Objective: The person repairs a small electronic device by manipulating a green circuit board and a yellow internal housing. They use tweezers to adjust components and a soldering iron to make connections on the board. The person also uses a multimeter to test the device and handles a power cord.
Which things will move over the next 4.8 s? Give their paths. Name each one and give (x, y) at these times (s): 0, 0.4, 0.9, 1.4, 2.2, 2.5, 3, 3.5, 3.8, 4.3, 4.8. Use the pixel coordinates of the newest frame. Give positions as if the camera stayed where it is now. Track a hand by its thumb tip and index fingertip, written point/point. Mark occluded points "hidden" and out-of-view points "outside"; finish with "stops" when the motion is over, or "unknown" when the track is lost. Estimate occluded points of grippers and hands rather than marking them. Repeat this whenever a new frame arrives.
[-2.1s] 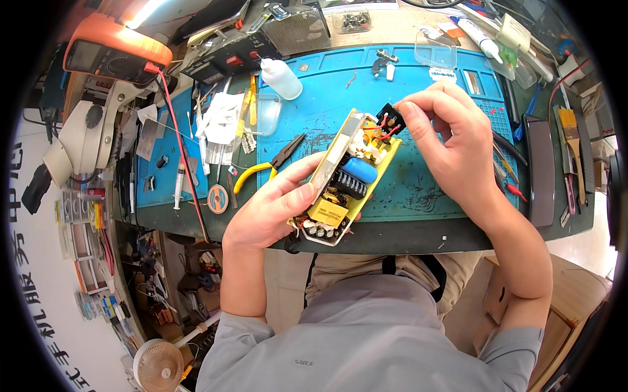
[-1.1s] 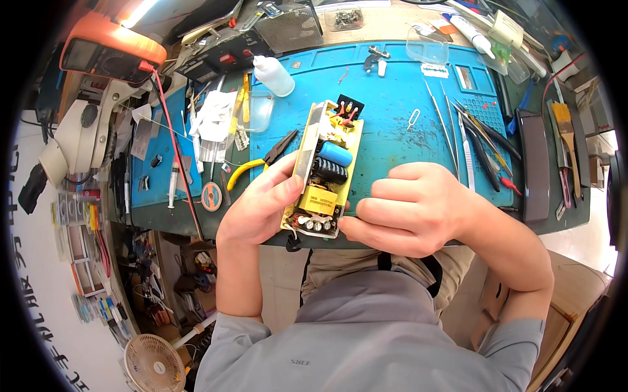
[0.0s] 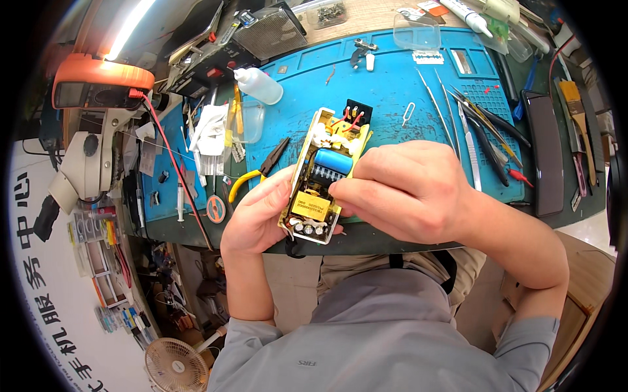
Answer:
green and yellow power supply circuit board: (327, 175) (323, 175) (339, 158) (319, 183) (319, 183) (332, 178) (367, 164) (351, 183) stops
black power cord: hidden hidden hidden hidden (152, 258) (152, 258) (152, 258) (166, 255) (147, 298) (161, 330) (206, 301)
left hand: (280, 180)/(327, 163) (291, 198)/(314, 156) (344, 207)/(298, 140) (299, 252)/(292, 241) (176, 236)/(162, 232) (201, 238)/(182, 238) (236, 242)/(222, 239) (204, 225)/(202, 225) (172, 252)/(172, 247) (127, 268)/(124, 273) (128, 243)/(125, 232)
right hand: (355, 200)/(352, 188) (380, 124)/(374, 115) (400, 92)/(402, 84) (481, 110)/(445, 71) (358, 92)/(417, 57) (342, 116)/(395, 50) (405, 147)/(358, 69) (413, 197)/(415, 94) (288, 288)/(251, 250) (260, 292)/(260, 281) (294, 268)/(283, 262)

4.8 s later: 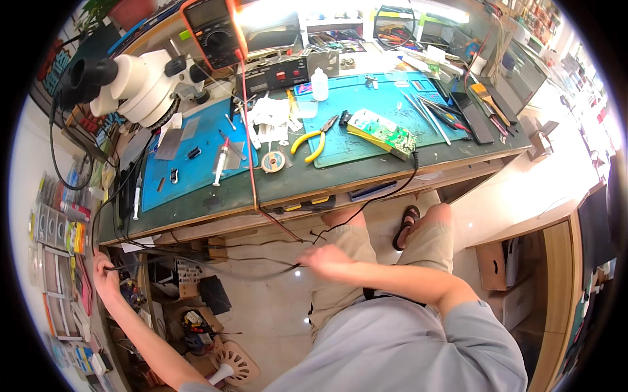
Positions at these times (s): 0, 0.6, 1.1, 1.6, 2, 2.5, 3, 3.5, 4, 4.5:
green and yellow power supply circuit board: (382, 134) (382, 134) (382, 134) (382, 134) (382, 134) (363, 130) (364, 130) (361, 130) (357, 133) (362, 119)
black power cord: (235, 275) (232, 288) (234, 302) (214, 292) (244, 277) (278, 134) (290, 134) (288, 134) (279, 136) (281, 157)
left hand: (101, 253)/(100, 240) (258, 289)/(236, 267) (265, 279)/(260, 270) (280, 283)/(263, 271) (320, 245)/(314, 225) (323, 120)/(320, 114) (329, 121)/(328, 121) (325, 119)/(324, 117) (310, 114)/(313, 114) (322, 144)/(323, 145)
right hand: (311, 264)/(300, 259) (252, 329)/(236, 325) (249, 289)/(242, 283) (240, 270)/(226, 266) (279, 240)/(262, 227) (351, 139)/(351, 117) (354, 138)/(349, 119) (351, 137)/(347, 119) (349, 139)/(343, 117) (337, 130)/(327, 118)

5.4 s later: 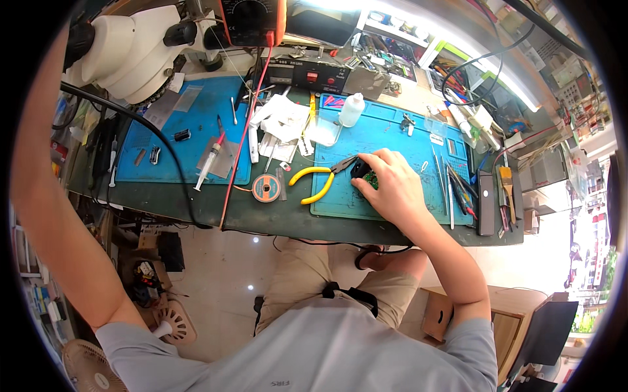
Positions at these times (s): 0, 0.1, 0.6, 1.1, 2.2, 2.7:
green and yellow power supply circuit board: (370, 179) (354, 175) (368, 179) (363, 176) (387, 191) (387, 191)
black power cord: (157, 132) (151, 181) (236, 162) (241, 164) (245, 147) (228, 133)
right hand: (358, 181)/(364, 157) (342, 179)/(347, 154) (353, 181)/(359, 158) (351, 179)/(357, 159) (411, 166)/(428, 133) (361, 280)/(360, 271)

